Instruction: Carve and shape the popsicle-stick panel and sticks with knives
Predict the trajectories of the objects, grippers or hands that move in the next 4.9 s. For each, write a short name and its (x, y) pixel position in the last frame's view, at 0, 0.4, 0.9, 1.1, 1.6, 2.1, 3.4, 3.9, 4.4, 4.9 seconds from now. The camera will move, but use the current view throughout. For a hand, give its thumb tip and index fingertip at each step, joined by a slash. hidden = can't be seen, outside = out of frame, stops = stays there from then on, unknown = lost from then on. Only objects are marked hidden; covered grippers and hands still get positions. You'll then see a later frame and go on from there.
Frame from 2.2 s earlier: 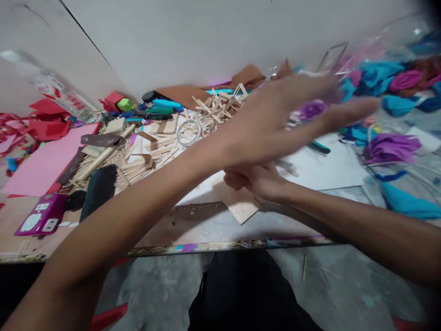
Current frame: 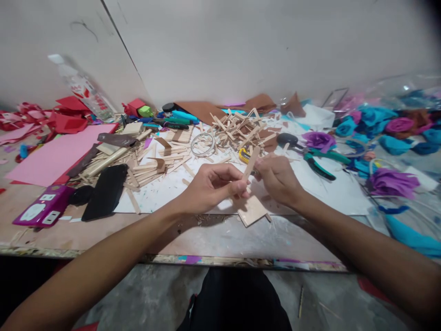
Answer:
wooden popsicle stick: (250, 166) (256, 169) (246, 172) (246, 173) (246, 172) (236, 160) (232, 157) (233, 159) stops
small carving knife: hidden hidden hidden hidden (255, 151) (272, 140) (242, 170) stops
left hand: (251, 187)/(246, 190) (256, 191)/(248, 194) (238, 184)/(244, 183) (239, 186)/(247, 185) (239, 190)/(246, 189) (233, 168)/(230, 171) (232, 169)/(232, 168) (231, 171)/(230, 172) stops
right hand: (257, 159)/(263, 184) (263, 149)/(276, 173) (263, 148)/(273, 171) (262, 148)/(265, 169) (257, 153)/(256, 152) (271, 146)/(267, 141) (246, 172)/(242, 176) (243, 174)/(241, 179) stops

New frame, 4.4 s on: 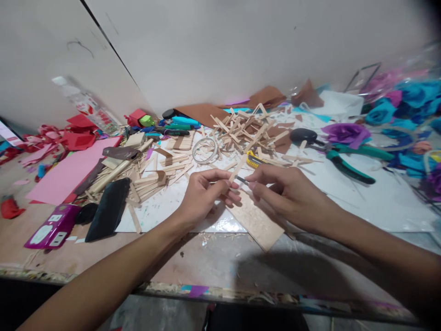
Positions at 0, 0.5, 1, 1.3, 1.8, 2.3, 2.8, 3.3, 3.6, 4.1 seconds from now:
wooden popsicle stick: (236, 170) (236, 170) (235, 172) (235, 172) (239, 172) (241, 172) (243, 170) (242, 170) (243, 172) (244, 181)
left hand: (235, 182)/(234, 182) (235, 183)/(234, 182) (235, 183)/(232, 182) (234, 183)/(232, 182) (241, 187)/(242, 189) (245, 188)/(244, 191) (245, 188)/(246, 185) (246, 189)/(247, 187) (244, 190)/(245, 186) (239, 189)/(240, 189)
right hand: (252, 186)/(249, 191) (251, 185)/(251, 194) (249, 186)/(253, 194) (248, 185)/(250, 194) (252, 188)/(254, 199) (253, 188)/(254, 198) (255, 187)/(257, 196) (255, 188)/(254, 196) (255, 189)/(258, 197) (258, 190)/(258, 194)

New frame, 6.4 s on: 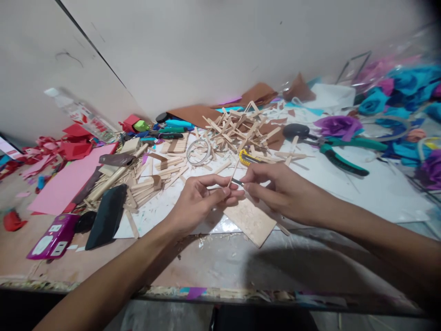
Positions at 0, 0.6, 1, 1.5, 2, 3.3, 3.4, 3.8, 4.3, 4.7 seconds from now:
small carving knife: (242, 184) (241, 180) (241, 182) (243, 185) (240, 180) stops
left hand: (235, 188)/(236, 184) (238, 185)/(237, 183) (237, 186)/(236, 184) (230, 185)/(234, 183) (230, 180)/(226, 181) (235, 185)/(235, 182) (235, 186)/(235, 182) (236, 184)/(232, 178) (234, 184)/(231, 175) (237, 186)/(233, 178)

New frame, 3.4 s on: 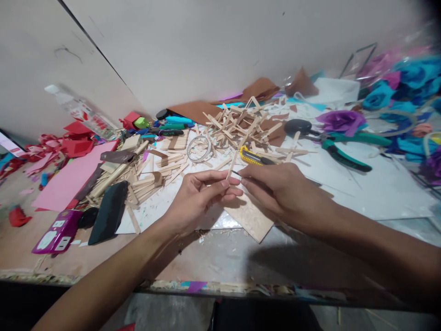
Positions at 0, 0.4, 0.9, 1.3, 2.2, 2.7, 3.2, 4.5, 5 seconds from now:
left hand: (235, 182)/(235, 179) (236, 180)/(232, 174) (234, 180)/(232, 171) (237, 182)/(234, 174) (238, 180)/(234, 173) (233, 178)/(232, 170) (235, 182)/(234, 173) (235, 186)/(237, 177) (237, 187)/(241, 182)
right hand: (243, 182)/(249, 193) (245, 180)/(252, 191) (245, 178)/(248, 188) (243, 179)/(244, 187) (245, 179)/(246, 185) (245, 175)/(242, 185) (245, 178)/(242, 188) (244, 181)/(243, 195) (243, 183)/(242, 193)

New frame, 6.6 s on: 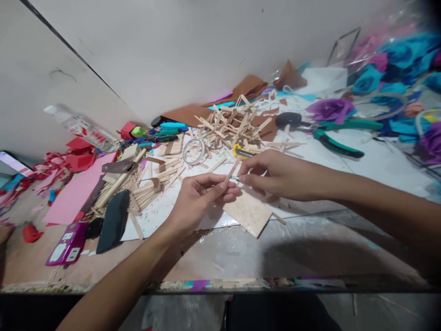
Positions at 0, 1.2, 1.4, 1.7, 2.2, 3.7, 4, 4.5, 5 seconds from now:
wooden popsicle stick: (232, 171) (228, 165) (229, 166) (232, 167) (230, 169) (224, 164) stops
small carving knife: (238, 181) (235, 176) (236, 177) (236, 180) (235, 181) (229, 178) stops

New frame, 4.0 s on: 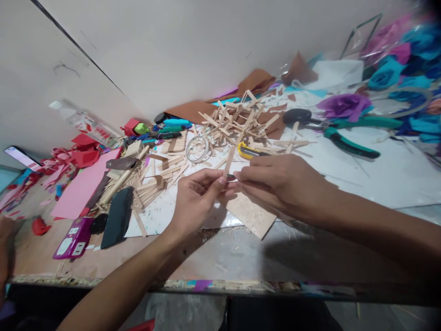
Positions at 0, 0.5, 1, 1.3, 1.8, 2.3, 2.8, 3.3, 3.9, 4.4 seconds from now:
wooden popsicle stick: (229, 163) (229, 164) (228, 164) (231, 164) (230, 167) (232, 169) (234, 168) (232, 169) (242, 177) (231, 167)
small carving knife: (233, 177) (234, 179) (234, 178) (235, 178) (236, 181) (234, 184) (236, 183) (257, 169) (259, 170) (247, 161)
left hand: (233, 178)/(231, 177) (234, 182)/(234, 179) (233, 182)/(233, 179) (231, 181)/(230, 177) (228, 190)/(227, 189) (232, 193)/(229, 196) (235, 190)/(232, 191) (237, 182)/(232, 183) (251, 192)/(242, 195) (237, 182)/(234, 178)
right hand: (240, 184)/(250, 190) (239, 186)/(253, 195) (240, 185)/(252, 193) (239, 184)/(252, 192) (237, 190)/(250, 200) (237, 193)/(249, 204) (237, 191)/(250, 202) (243, 178)/(250, 184) (242, 190)/(249, 194) (244, 172)/(255, 186)

